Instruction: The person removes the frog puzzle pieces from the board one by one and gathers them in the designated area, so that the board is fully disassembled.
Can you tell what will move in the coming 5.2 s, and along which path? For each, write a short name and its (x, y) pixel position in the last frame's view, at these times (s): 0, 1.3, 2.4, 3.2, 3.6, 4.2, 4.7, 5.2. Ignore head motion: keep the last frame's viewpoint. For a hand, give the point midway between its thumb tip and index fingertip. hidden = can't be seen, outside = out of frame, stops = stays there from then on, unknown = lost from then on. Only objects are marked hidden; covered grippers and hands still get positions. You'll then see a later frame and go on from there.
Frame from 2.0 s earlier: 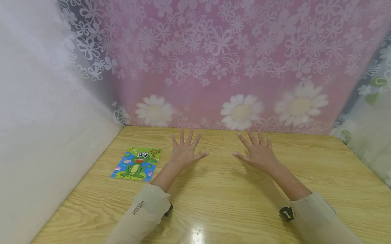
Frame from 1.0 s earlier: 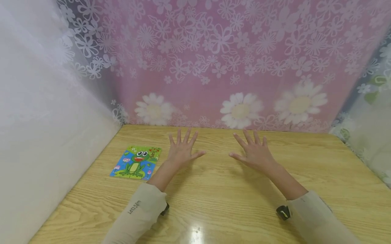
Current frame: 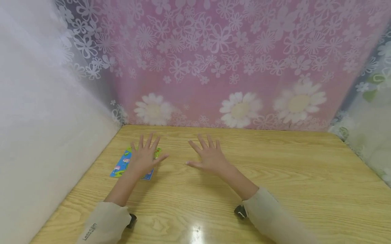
frog puzzle board: (127, 162) (137, 163) (139, 163) (150, 163) (156, 164) (165, 165) (174, 167) (177, 168)
green and blue corner puzzle piece: hidden (131, 151) (133, 152) (142, 151) (147, 152) (156, 154) (163, 154) (167, 156)
frog eyes puzzle piece: hidden (143, 153) (145, 153) (154, 154) (159, 154) (167, 155) (175, 157) (179, 158)
tree corner puzzle piece: (158, 152) (155, 152) (157, 153) (166, 153) (171, 154) (179, 155) (187, 156) (191, 157)
left hand: (168, 145) (129, 156) (133, 160) (143, 164) (149, 168) unknown
right hand: (192, 151) (149, 167) (154, 172) (165, 172) unknown

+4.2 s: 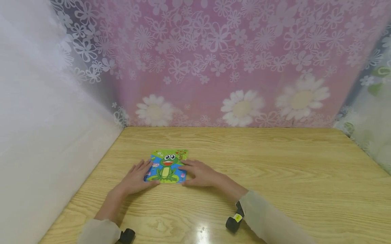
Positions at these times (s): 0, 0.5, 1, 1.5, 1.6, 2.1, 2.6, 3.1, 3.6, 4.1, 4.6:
frog puzzle board: (166, 166) (174, 168) (179, 169) (185, 170) (187, 170) (190, 171) (194, 171) (198, 172) (204, 173) (209, 174) (214, 176)
green and blue corner puzzle piece: (157, 155) (164, 155) (168, 157) (174, 157) (175, 157) (178, 158) (182, 159) (187, 159) (191, 160) (196, 161) (201, 162)
frog eyes puzzle piece: (169, 156) (176, 157) (180, 159) (187, 159) (188, 159) (191, 160) (195, 161) (199, 161) (204, 162) (210, 163) (214, 164)
tree corner puzzle piece: (180, 155) (188, 156) (192, 157) (198, 158) (200, 158) (203, 158) (206, 159) (211, 159) (215, 160) (222, 161) (227, 163)

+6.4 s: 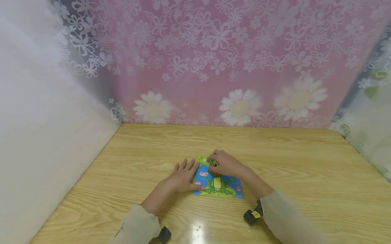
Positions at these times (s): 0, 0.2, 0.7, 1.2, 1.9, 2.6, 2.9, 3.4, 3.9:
green and blue corner puzzle piece: (203, 162) (203, 162) (203, 162) (202, 162) (204, 163) (204, 163) (204, 163) (205, 162) (214, 161)

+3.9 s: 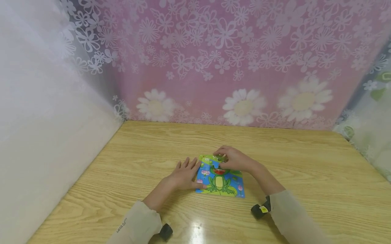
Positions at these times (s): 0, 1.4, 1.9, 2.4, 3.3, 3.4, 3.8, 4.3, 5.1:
green and blue corner puzzle piece: (216, 161) (251, 165) stops
right hand: (220, 161) (255, 163) (254, 163) (253, 164) (251, 162) (247, 161) (230, 162) (223, 162) (224, 163)

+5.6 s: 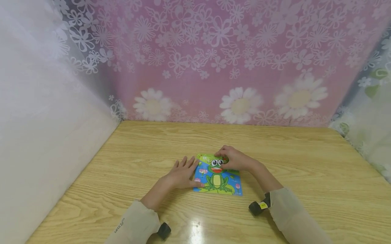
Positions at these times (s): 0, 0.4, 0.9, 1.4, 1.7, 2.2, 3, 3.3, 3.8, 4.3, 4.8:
frog eyes puzzle piece: (217, 162) (217, 162) (217, 161) (225, 159) (235, 159) (252, 159) (263, 162) stops
right hand: (220, 162) (220, 161) (221, 161) (229, 158) (240, 157) (257, 158) (268, 161) (268, 163) (268, 163) (267, 162) (254, 160)

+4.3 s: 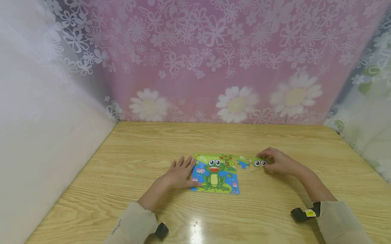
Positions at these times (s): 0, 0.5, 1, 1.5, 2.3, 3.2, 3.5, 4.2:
tree corner puzzle piece: (227, 161) (227, 161) (227, 161) (227, 161) (228, 160) (228, 160) (227, 160) (239, 159)
right hand: (264, 161) (250, 159) (232, 160) (228, 159) (228, 162) (228, 161) (228, 161) (241, 158)

